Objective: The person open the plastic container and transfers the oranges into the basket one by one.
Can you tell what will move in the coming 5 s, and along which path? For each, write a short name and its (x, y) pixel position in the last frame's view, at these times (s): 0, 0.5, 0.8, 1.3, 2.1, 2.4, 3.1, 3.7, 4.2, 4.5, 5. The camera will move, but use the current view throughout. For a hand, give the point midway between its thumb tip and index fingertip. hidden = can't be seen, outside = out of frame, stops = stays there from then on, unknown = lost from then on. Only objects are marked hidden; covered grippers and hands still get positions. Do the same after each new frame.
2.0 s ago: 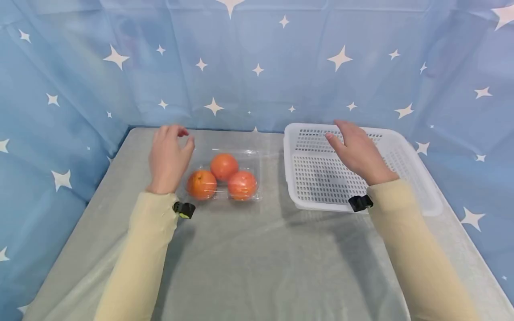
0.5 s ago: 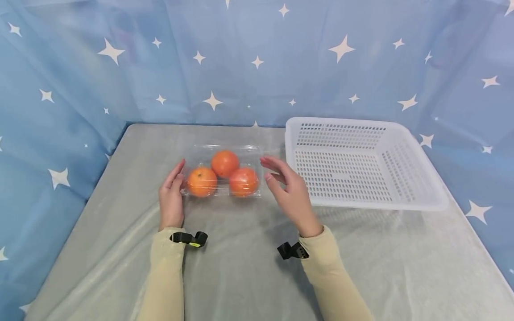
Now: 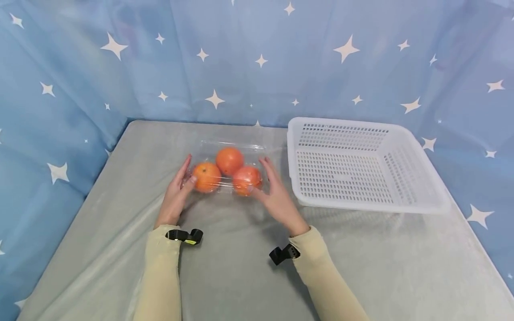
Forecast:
left hand: (198, 166) (203, 173) stops

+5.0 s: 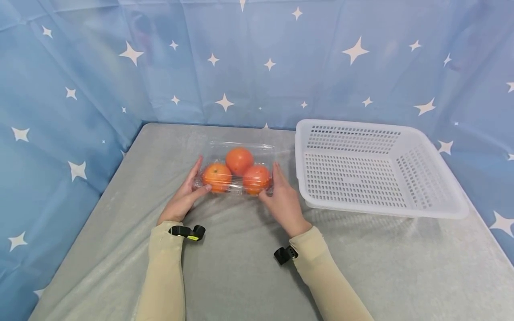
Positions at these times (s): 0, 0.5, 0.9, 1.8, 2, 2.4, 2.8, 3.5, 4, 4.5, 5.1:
clear plastic clamshell container: (238, 169) (237, 169) (237, 169) (236, 169) (236, 169) (238, 170) (238, 170) (238, 170) (238, 173) (235, 178) (233, 184)
orange: (257, 180) (255, 181) (254, 179) (254, 180) (254, 180) (256, 183) (256, 182) (257, 182) (258, 184) (255, 191) (253, 196)

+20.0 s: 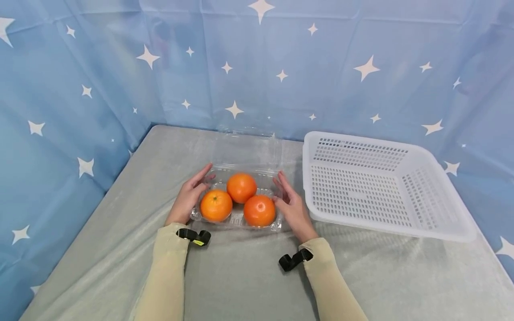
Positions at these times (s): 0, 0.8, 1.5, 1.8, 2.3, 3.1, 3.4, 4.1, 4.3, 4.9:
right hand: (282, 185) (283, 185) (282, 185) (282, 185) (281, 185) (278, 185) (275, 186) (265, 195) (264, 196) (261, 198)

